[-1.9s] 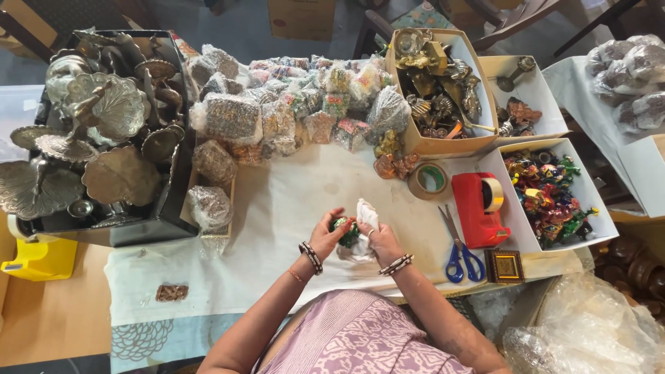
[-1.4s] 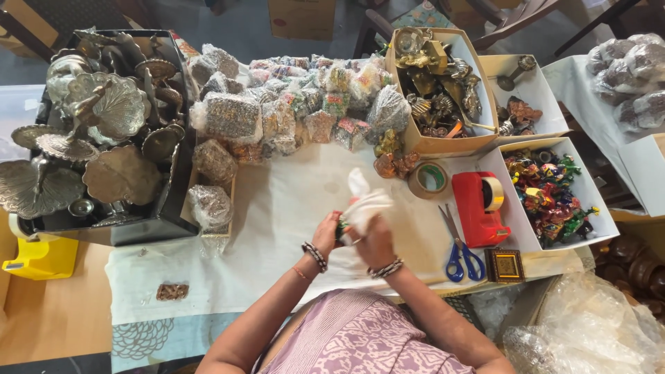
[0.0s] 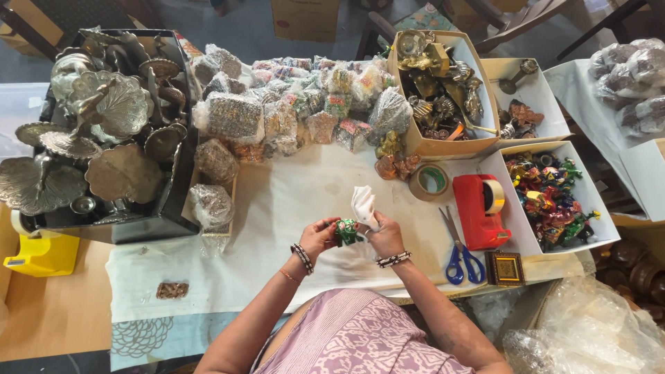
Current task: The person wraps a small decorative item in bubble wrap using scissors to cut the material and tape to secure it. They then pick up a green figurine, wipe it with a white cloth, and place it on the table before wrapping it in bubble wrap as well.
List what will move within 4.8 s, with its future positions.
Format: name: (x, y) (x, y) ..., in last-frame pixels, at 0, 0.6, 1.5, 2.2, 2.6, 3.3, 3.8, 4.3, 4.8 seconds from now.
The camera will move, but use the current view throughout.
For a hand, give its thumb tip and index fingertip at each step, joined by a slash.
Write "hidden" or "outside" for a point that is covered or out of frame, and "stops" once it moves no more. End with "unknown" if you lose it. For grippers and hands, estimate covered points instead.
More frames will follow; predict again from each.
green elephant figurine: (347, 232) (352, 248) (349, 228) (342, 237) (353, 243) (354, 223) (350, 228) stops
white cloth: (364, 207) (357, 212) (360, 236) (357, 215) (359, 209) (367, 216) (371, 209) (337, 227) (380, 223)
left hand: (334, 224)/(339, 220) (346, 229)/(352, 234) (342, 220)/(336, 207) (348, 224)/(351, 226) (345, 223)/(356, 228) (340, 218)/(345, 211) (338, 219)/(340, 220) (349, 230)/(354, 225) (339, 214)/(346, 213)
right hand: (356, 226)/(361, 213) (357, 215)/(349, 222) (365, 217)/(356, 226) (342, 232)/(344, 214) (358, 208)/(356, 215) (358, 219)/(356, 211) (360, 222)/(362, 219) (347, 233)/(347, 218) (383, 213)/(371, 217)

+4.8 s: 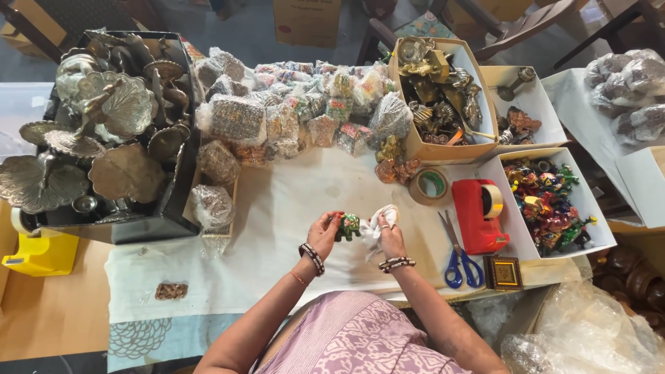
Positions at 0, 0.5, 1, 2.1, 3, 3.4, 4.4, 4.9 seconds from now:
green elephant figurine: (348, 226) (352, 228) (335, 227) (355, 239) (348, 239) (344, 233) (346, 234) (338, 238)
white cloth: (379, 225) (370, 224) (361, 234) (363, 220) (350, 224) (363, 218) (350, 216) (351, 226)
left hand: (339, 216)/(346, 214) (342, 223)/(340, 214) (337, 224)/(334, 215) (360, 236)/(361, 227) (341, 228)/(335, 212) (338, 223)/(341, 218) (358, 233)/(355, 217) (339, 233)/(336, 217)
right hand: (382, 215)/(370, 219) (367, 218)/(356, 215) (373, 233)/(369, 221) (368, 225)/(359, 229) (357, 233)/(356, 218) (368, 224)/(368, 214) (353, 222)/(355, 208) (359, 228)/(355, 217)

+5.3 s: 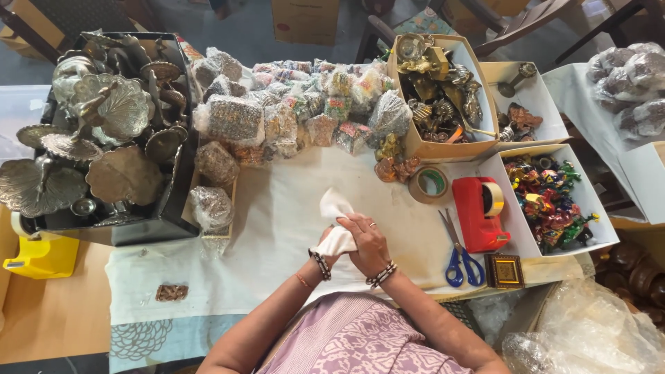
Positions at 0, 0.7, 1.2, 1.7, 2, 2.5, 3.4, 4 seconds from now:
green elephant figurine: (343, 234) (349, 226) (339, 229) (348, 239) (353, 246) (346, 227) (343, 227) (340, 228)
white cloth: (336, 226) (352, 210) (353, 221) (335, 234) (352, 219) (358, 218) (333, 245) (361, 222)
left hand: (342, 227)/(348, 220) (356, 228)/(354, 210) (336, 218)/(343, 221) (344, 223)/(355, 224) (348, 231)/(356, 235) (351, 233)/(350, 215) (341, 227)/(349, 223) (343, 224)/(344, 215)
right hand: (348, 240)/(340, 218) (360, 212)/(355, 206) (356, 225)/(355, 214) (338, 236)/(337, 215) (360, 220)/(354, 211) (354, 220)/(351, 217) (339, 238)/(334, 221) (369, 217)/(363, 213)

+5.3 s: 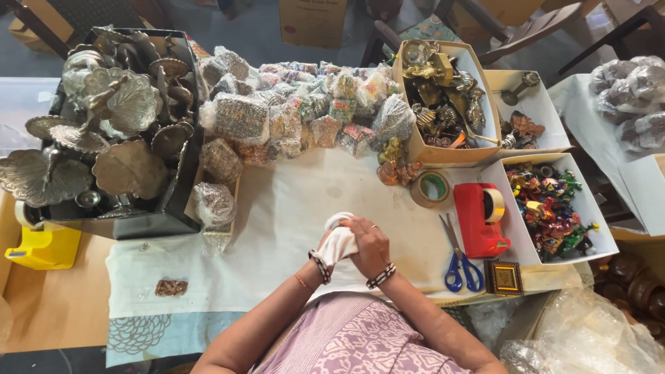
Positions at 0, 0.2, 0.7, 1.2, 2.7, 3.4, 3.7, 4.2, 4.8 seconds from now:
green elephant figurine: (352, 247) (354, 249) (353, 233) (341, 233) (344, 231) (341, 237) (339, 230) (344, 250) (331, 224)
white cloth: (337, 240) (352, 224) (360, 222) (359, 229) (358, 224) (360, 231) (355, 224) (345, 230) (363, 238)
left hand: (347, 231)/(353, 224) (349, 231)/(354, 229) (348, 221)/(353, 213) (337, 218)/(343, 226) (357, 235)/(349, 211) (337, 220)/(342, 222) (335, 219)/(343, 218) (343, 229)/(351, 229) (317, 213)/(328, 213)
right hand: (340, 240)/(343, 223) (361, 225)/(358, 213) (357, 227)/(358, 208) (358, 233)/(357, 223) (359, 220)/(352, 215) (356, 230)/(359, 225) (358, 228)/(363, 208) (348, 226)/(346, 218) (376, 249)/(367, 228)

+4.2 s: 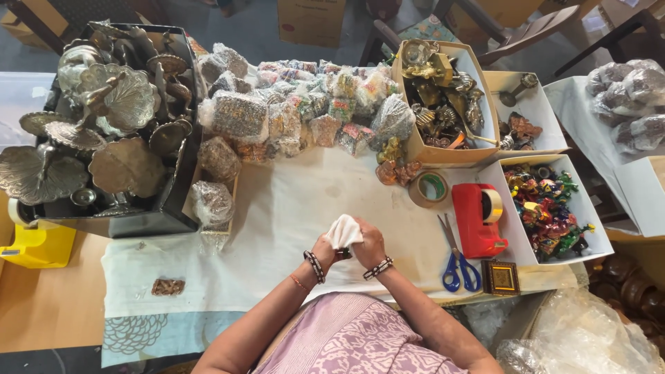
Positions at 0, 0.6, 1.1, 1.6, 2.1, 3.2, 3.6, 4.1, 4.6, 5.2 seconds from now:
green elephant figurine: (343, 251) (330, 226) (336, 248) (351, 247) (349, 240) (335, 242) (341, 251) (346, 239) (329, 229) (328, 229)
white cloth: (344, 232) (362, 240) (347, 228) (355, 221) (356, 227) (346, 222) (340, 230) (375, 229) (381, 237) (379, 238)
left hand: (342, 231)/(350, 231) (316, 215)/(327, 214) (334, 232)/(343, 231) (343, 232)/(353, 235) (345, 226)/(351, 222) (335, 228)/(339, 227) (341, 235)/(349, 233) (345, 234)/(345, 228) (329, 232)/(320, 220) (319, 235)/(316, 223)
right hand: (347, 228)/(345, 219) (374, 251)/(366, 230) (357, 232)/(359, 218) (362, 221)/(356, 216) (355, 225)/(353, 216) (353, 226)/(351, 210) (347, 234)/(349, 222) (390, 239)/(389, 228) (389, 254)/(390, 229) (386, 250)/(389, 227)

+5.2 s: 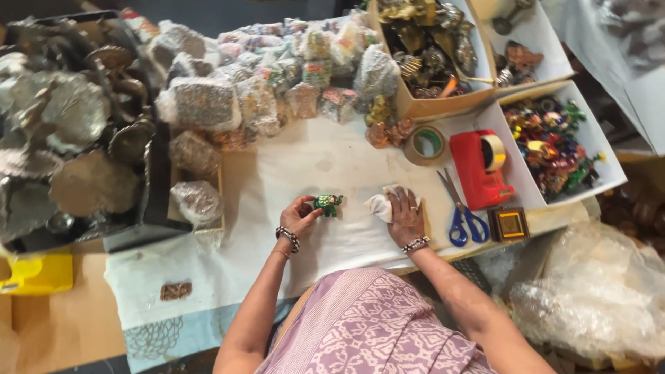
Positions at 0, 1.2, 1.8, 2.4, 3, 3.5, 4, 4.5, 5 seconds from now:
white cloth: (382, 205) (453, 194) (464, 203) stops
piece of bubble wrap: hidden hidden hidden hidden hidden hidden (587, 248) (523, 256) (469, 227)
left hand: (321, 211)/(315, 199) (318, 206)/(311, 197) (312, 200)/(308, 196) (315, 200)/(307, 199) (331, 201)/(320, 195) (500, 276)/(504, 260) (505, 278)/(515, 249) (499, 254)/(492, 246) (424, 215)/(427, 224)
right hand: (392, 216)/(391, 192) (447, 213)/(444, 193) (472, 246)/(478, 249) (519, 303)/(517, 289) (575, 255)/(572, 253) (576, 274)/(589, 263) (599, 268)/(601, 264) (544, 286)/(572, 255) (535, 227)/(533, 224)

